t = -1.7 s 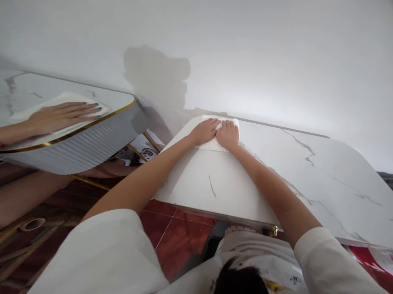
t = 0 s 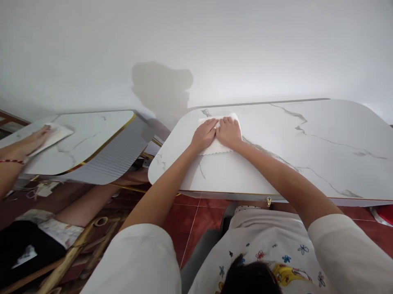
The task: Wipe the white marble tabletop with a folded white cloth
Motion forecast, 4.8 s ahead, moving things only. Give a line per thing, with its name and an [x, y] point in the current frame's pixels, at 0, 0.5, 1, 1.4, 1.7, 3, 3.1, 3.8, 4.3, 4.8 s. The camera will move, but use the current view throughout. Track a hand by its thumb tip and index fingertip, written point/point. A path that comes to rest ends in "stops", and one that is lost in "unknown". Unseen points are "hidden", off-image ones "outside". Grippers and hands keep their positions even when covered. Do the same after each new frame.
folded white cloth: [219, 134] [220, 118] [221, 112] [218, 123] [206, 137] [224, 132] [226, 125] [231, 113] [219, 131] [209, 162]
left hand: [214, 128]/[219, 121] [216, 110]/[221, 106] [218, 106]/[222, 103] [215, 116]/[220, 111] [204, 129]/[209, 122] [221, 125]/[226, 118] [223, 119]/[228, 113] [228, 107]/[232, 103] [217, 125]/[221, 118] [207, 156]/[211, 142]
right hand: [219, 127]/[220, 121] [221, 109]/[223, 106] [221, 105]/[223, 103] [217, 115]/[221, 108] [206, 128]/[211, 119] [225, 125]/[226, 118] [227, 118]/[228, 113] [232, 105]/[234, 104] [219, 125]/[224, 117] [208, 156]/[212, 141]

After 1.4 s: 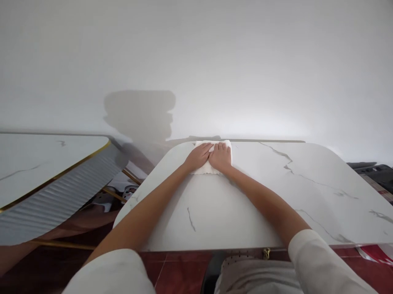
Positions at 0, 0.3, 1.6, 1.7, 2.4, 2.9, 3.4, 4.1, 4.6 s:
folded white cloth: [211, 158] [199, 173] [218, 168] [220, 160] [224, 147] [213, 167] [202, 205] [228, 165] [228, 148]
left hand: [209, 151]/[214, 146] [197, 165]/[203, 157] [216, 162]/[220, 154] [218, 155]/[222, 148] [222, 142]/[225, 138] [211, 161]/[215, 153] [200, 198]/[206, 180] [228, 159]/[231, 152] [227, 143]/[232, 139]
right hand: [212, 151]/[216, 144] [200, 165]/[206, 154] [220, 161]/[221, 154] [222, 154]/[222, 148] [226, 141]/[227, 140] [214, 162]/[219, 152] [202, 199]/[207, 180] [230, 160]/[230, 153] [231, 142]/[231, 140]

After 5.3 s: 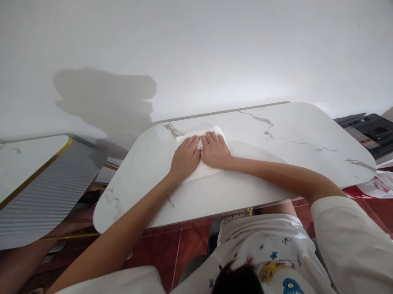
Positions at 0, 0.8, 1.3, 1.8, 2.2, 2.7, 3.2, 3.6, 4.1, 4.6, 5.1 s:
folded white cloth: [202, 154] [220, 161] [214, 126] [223, 120] [228, 126] [224, 152] [234, 179] [239, 144] [230, 123] [242, 118] [244, 130]
left hand: [198, 147]/[201, 138] [216, 155]/[216, 143] [211, 121]/[217, 116] [220, 115]/[222, 112] [224, 121]/[227, 117] [220, 148]/[222, 136] [230, 173]/[229, 156] [235, 139]/[237, 131] [228, 118]/[231, 114] [239, 113]/[241, 111] [240, 126]/[243, 119]
right hand: [202, 147]/[203, 136] [221, 153]/[218, 141] [217, 120]/[214, 115] [225, 114]/[222, 111] [230, 120]/[227, 113] [225, 147]/[223, 135] [235, 171]/[230, 156] [241, 139]/[237, 129] [233, 117]/[229, 112] [244, 113]/[240, 108] [246, 125]/[243, 117]

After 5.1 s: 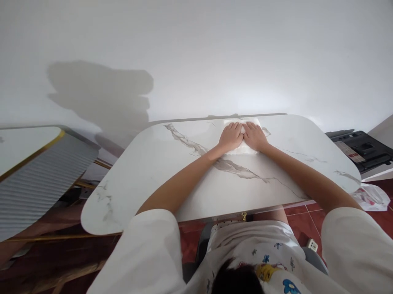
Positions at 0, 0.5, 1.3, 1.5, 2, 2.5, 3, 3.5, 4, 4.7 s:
folded white cloth: [243, 136] [233, 161] [252, 165] [249, 147] [245, 126] [259, 127] [263, 148] [263, 182] [252, 158] [254, 127]
left hand: [240, 132]/[242, 126] [230, 157]/[233, 145] [249, 160]/[249, 147] [246, 143]/[248, 135] [244, 123]/[246, 119] [257, 124]/[259, 121] [261, 144]/[262, 135] [261, 176]/[261, 160] [251, 154]/[252, 143] [254, 123]/[255, 120]
right hand: [245, 132]/[243, 124] [235, 157]/[232, 145] [254, 159]/[248, 147] [252, 142]/[247, 134] [248, 122]/[242, 118] [262, 124]/[257, 118] [267, 144]/[263, 134] [267, 176]/[263, 160] [257, 153]/[253, 143] [258, 122]/[253, 117]

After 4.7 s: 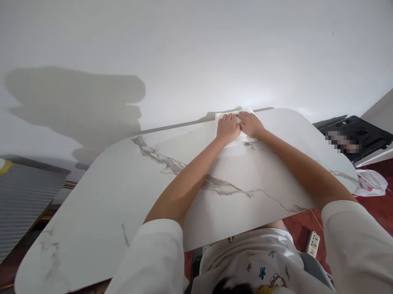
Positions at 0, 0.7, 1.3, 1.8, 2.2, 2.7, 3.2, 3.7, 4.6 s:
folded white cloth: [238, 127] [249, 127] [261, 155] [261, 188] [270, 195] [273, 161] [258, 134] [253, 123] [275, 134]
left hand: [236, 123]/[238, 119] [247, 124]/[247, 119] [258, 152]/[257, 139] [260, 183]/[259, 163] [271, 192]/[268, 169] [272, 158]/[269, 143] [256, 130]/[254, 123] [252, 119]/[249, 114] [276, 131]/[274, 123]
right hand: [241, 122]/[236, 116] [251, 122]/[246, 116] [263, 150]/[258, 138] [265, 182]/[260, 163] [276, 190]/[268, 169] [276, 156]/[268, 143] [259, 129]/[253, 121] [254, 118]/[247, 113] [278, 128]/[272, 121]

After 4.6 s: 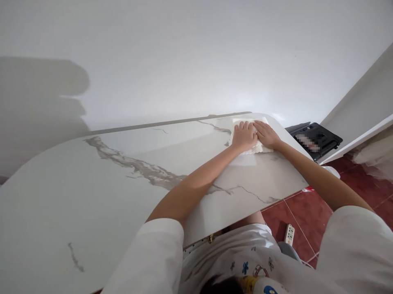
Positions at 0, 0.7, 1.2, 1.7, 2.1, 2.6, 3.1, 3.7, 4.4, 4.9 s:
folded white cloth: [254, 136] [260, 167] [257, 175] [241, 135] [235, 123] [237, 130] [250, 158] [269, 181] [259, 135] [248, 122]
left hand: [254, 133]/[252, 126] [260, 165]/[257, 149] [258, 172]/[255, 155] [240, 132]/[241, 125] [234, 120]/[235, 115] [236, 127]/[237, 122] [249, 155]/[246, 142] [272, 180]/[267, 159] [260, 133]/[258, 124] [249, 119]/[248, 113]
right hand: [255, 130]/[250, 124] [264, 163]/[257, 148] [261, 169]/[255, 154] [243, 130]/[238, 123] [238, 118]/[234, 114] [240, 125]/[235, 119] [251, 153]/[245, 141] [273, 174]/[265, 158] [261, 131]/[256, 123] [250, 118]/[245, 113]

